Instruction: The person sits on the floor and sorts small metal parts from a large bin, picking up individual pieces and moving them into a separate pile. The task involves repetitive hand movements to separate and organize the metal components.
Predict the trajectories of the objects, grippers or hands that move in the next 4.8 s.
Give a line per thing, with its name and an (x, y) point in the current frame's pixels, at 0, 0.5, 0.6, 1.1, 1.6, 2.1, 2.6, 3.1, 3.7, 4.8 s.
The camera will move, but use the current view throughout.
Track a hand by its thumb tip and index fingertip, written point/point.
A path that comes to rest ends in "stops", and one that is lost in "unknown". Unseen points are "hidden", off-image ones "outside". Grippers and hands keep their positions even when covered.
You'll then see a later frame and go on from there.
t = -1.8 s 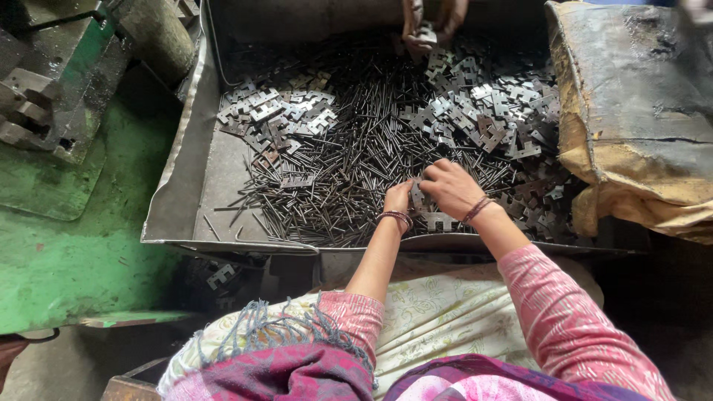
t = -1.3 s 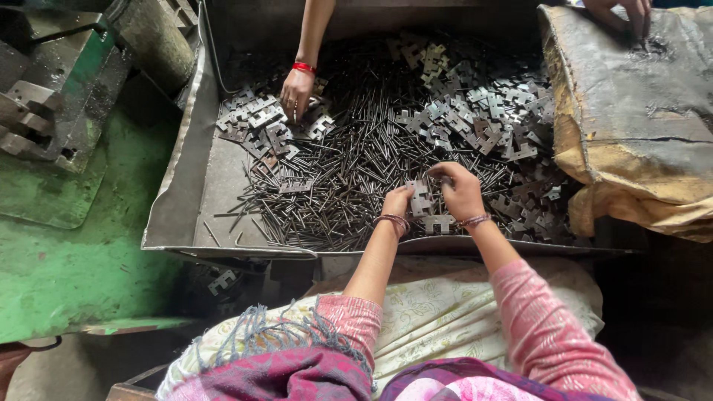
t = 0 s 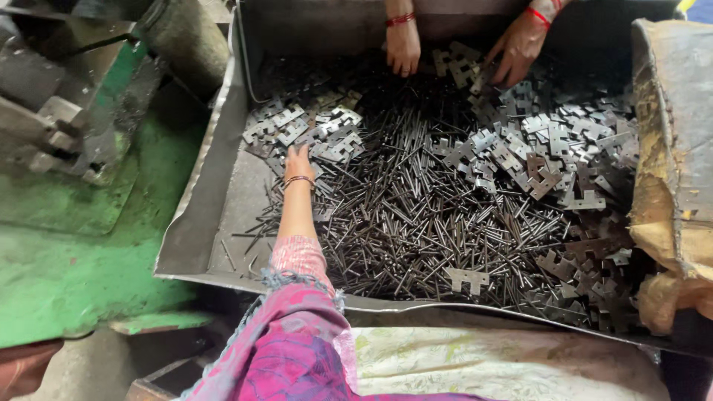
notched steel hinge plate: (467, 280) (467, 280) (467, 280) (467, 280) (467, 280) (467, 280) (467, 280) (441, 256) (468, 241) (441, 217)
notched steel hinge plate: hidden (313, 171) hidden hidden hidden hidden (429, 207) (412, 218) (424, 223) (436, 215)
left hand: (304, 165)/(304, 145) (305, 171)/(305, 167) (320, 171)/(319, 171) (444, 217)/(448, 214) (455, 205)/(458, 200) (433, 227)/(438, 225) (430, 212)/(428, 210) (427, 220)/(420, 207) (438, 228)/(432, 211) (440, 215)/(444, 202)

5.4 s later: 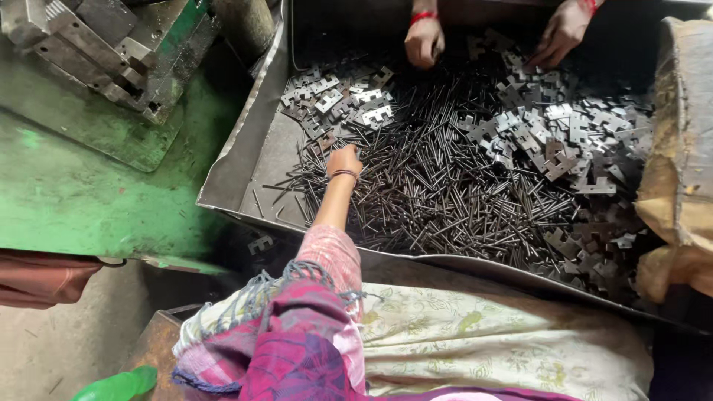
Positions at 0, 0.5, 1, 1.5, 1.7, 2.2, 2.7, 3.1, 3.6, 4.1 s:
notched steel hinge plate: hidden hidden (342, 142) (394, 140) (430, 179) (448, 189) (461, 192) (464, 197) stops
left hand: (357, 161)/(359, 152) (335, 147)/(326, 152) (345, 149)/(329, 150) (385, 157)/(374, 140) (427, 175)/(432, 167) (439, 182)/(440, 179) (445, 187)/(445, 179) (448, 190)/(451, 179) (449, 192)/(453, 181) (453, 189)/(459, 179)

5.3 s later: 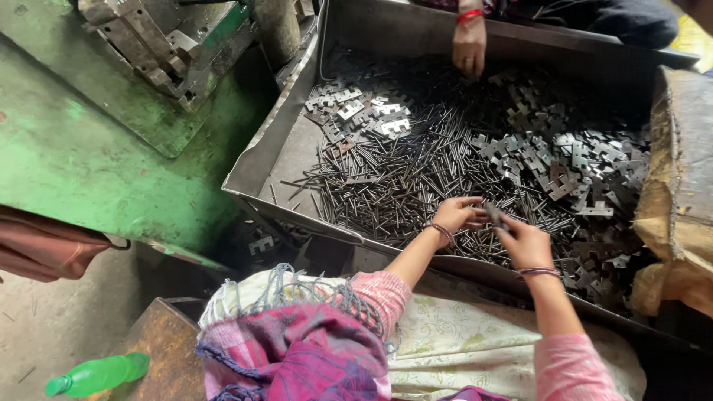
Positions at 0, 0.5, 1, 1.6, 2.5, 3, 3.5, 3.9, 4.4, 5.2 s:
notched steel hinge plate: (494, 215) hidden hidden outside outside hidden hidden hidden hidden hidden
dark notched hinge plate: (498, 219) hidden hidden outside outside hidden hidden hidden hidden hidden
dark notched hinge plate: hidden hidden hidden hidden (469, 199) (465, 204) (461, 210) (458, 214) (458, 214) (462, 220)
left hand: (476, 211)/(484, 199) (364, 189)/(362, 185) (351, 182)/(345, 181) (458, 192)/(461, 191) (463, 202)/(462, 198) (472, 217)/(472, 219) (479, 222)/(485, 219) (467, 210)/(465, 206) (467, 213)/(465, 208) (461, 201)/(468, 210)

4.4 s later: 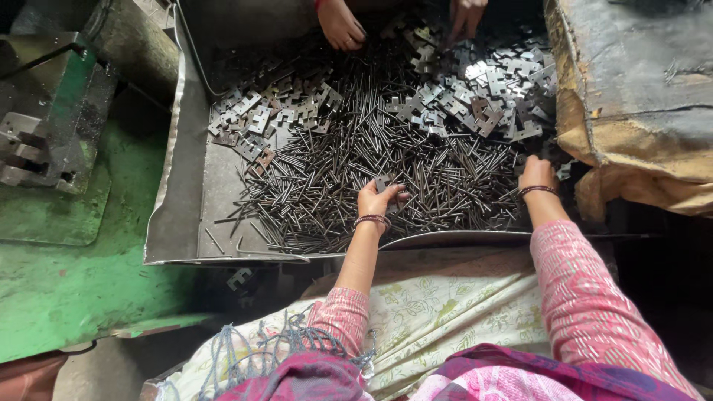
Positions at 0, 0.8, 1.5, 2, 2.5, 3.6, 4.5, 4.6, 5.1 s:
dark notched hinge plate: (388, 189) (392, 194) (407, 189) hidden hidden hidden hidden hidden hidden
rusty notched hinge plate: (264, 160) (264, 160) (264, 160) (264, 160) hidden hidden (387, 184) (386, 186) (392, 193)
left hand: (395, 185)/(393, 180) (387, 174)/(398, 180) (407, 182)/(415, 180) (312, 154)/(311, 150) (274, 166)/(265, 161) (388, 176)/(388, 176) (391, 175)/(390, 174) (394, 177)/(390, 174) (385, 168)/(392, 175)
right hand: (527, 172)/(530, 166) (404, 213)/(393, 195) (405, 206)/(405, 182) unknown

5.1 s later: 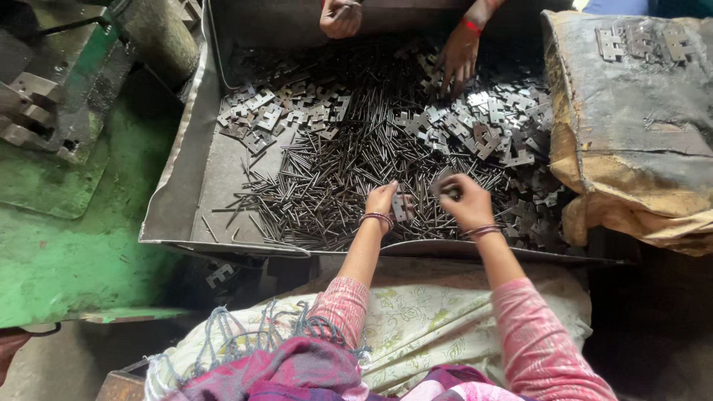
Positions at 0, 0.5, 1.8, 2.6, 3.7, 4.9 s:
notched steel hinge plate: (443, 184) (404, 208) hidden hidden hidden hidden
bunch of shiny hinge plates: (258, 114) (258, 114) (258, 114) (263, 119) (339, 171) (322, 178)
left hand: (394, 182)/(400, 188) (398, 188)/(403, 189) (259, 147)/(245, 139) (281, 143)/(266, 112) (356, 172)/(352, 172) (399, 202)/(399, 192)
right hand: (445, 200)/(446, 186) (410, 216)/(404, 200) (512, 190)/(521, 158) (427, 235)/(432, 204) (431, 211)/(438, 194) (406, 194)/(414, 172)

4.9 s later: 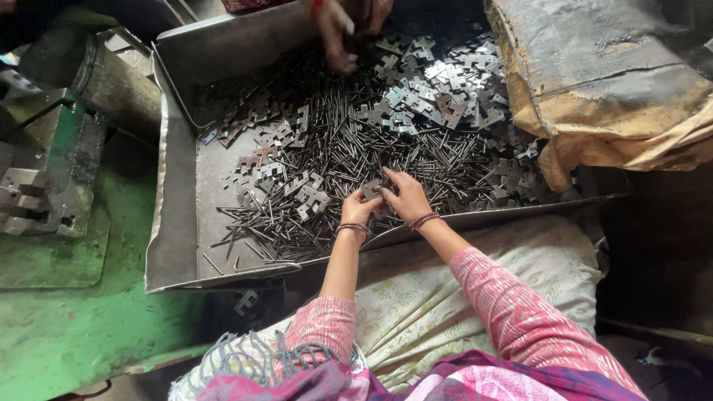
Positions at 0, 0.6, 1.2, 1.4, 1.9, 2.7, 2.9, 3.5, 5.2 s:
rusty notched hinge plate: hidden hidden hidden hidden hidden (385, 187) (383, 190) (385, 176) (615, 33)
left hand: (382, 199)/(379, 188) (375, 192)/(375, 185) (377, 190)/(377, 183) (377, 190)/(378, 182) (378, 186)/(376, 182) (374, 185)/(377, 179) (373, 185)/(378, 180) (373, 184)/(377, 177) (305, 189)/(299, 178)
right hand: (383, 190)/(384, 167) (394, 197)/(390, 173) (496, 164)/(503, 157) (495, 165)/(499, 149) (494, 162)/(491, 158) (386, 176)/(385, 171) (377, 177)/(377, 172) (381, 178)/(376, 167) (629, 51)/(627, 35)

